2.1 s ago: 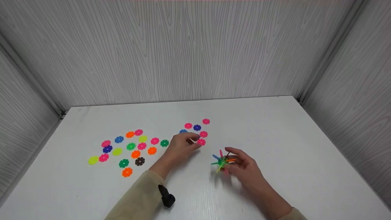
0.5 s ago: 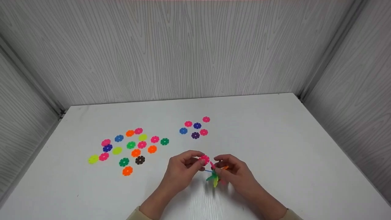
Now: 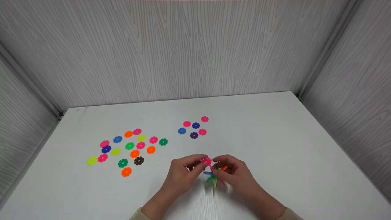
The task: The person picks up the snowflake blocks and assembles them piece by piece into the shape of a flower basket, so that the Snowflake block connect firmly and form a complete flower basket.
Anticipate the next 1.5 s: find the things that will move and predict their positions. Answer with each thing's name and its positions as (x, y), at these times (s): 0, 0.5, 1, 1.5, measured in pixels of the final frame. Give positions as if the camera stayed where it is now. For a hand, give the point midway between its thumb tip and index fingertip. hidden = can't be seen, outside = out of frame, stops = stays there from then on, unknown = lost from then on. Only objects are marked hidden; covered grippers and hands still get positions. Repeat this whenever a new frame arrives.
multicolored snowflake block assembly with green hub: (215, 178) (214, 178) (212, 165) (216, 169)

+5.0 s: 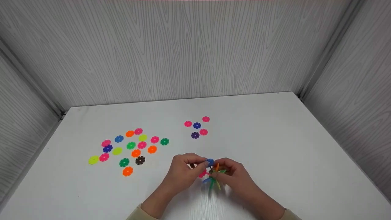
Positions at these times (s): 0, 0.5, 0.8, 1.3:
multicolored snowflake block assembly with green hub: (214, 178) (215, 178) (216, 175) (216, 167)

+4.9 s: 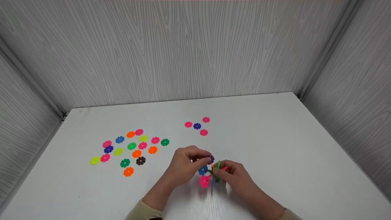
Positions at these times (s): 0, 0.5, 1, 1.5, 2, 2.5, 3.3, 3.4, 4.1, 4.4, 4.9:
pink snowflake block: (204, 182) (205, 182) (207, 179) (209, 184) (209, 185) (209, 185) (208, 186) stops
light blue snowflake block: (203, 170) (204, 172) (202, 170) (203, 173) (203, 174) (203, 175) (202, 177) stops
purple snowflake block: (211, 159) (212, 161) (208, 157) (207, 162) (206, 163) (206, 163) (204, 165) (204, 166) stops
pink snowflake block: (203, 132) (203, 132) (203, 132) (203, 132) (203, 132) (202, 134) (206, 150) (208, 152) (212, 157) stops
left hand: (209, 154) (211, 155) (207, 152) (198, 131) (202, 126) (202, 131) (206, 145) (207, 147) (211, 154) stops

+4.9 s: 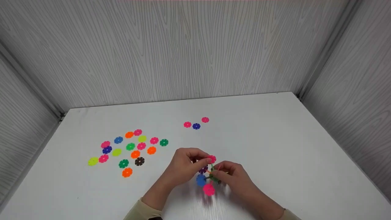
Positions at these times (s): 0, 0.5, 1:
multicolored snowflake block assembly with green hub: (214, 175) (215, 176) (214, 165)
pink snowflake block: (209, 189) (212, 191) (214, 180)
pink snowflake block: (211, 159) (213, 162) (207, 153)

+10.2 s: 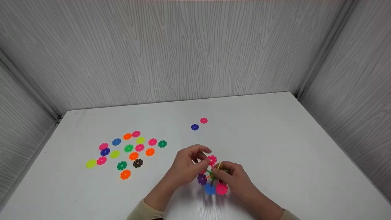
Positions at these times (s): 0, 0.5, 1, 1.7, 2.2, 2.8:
pink snowflake block: (212, 160) (211, 161) (212, 162) (211, 159) (209, 158) (203, 166)
left hand: (210, 155) (210, 155) (210, 158) (208, 157) (204, 151) (192, 122)

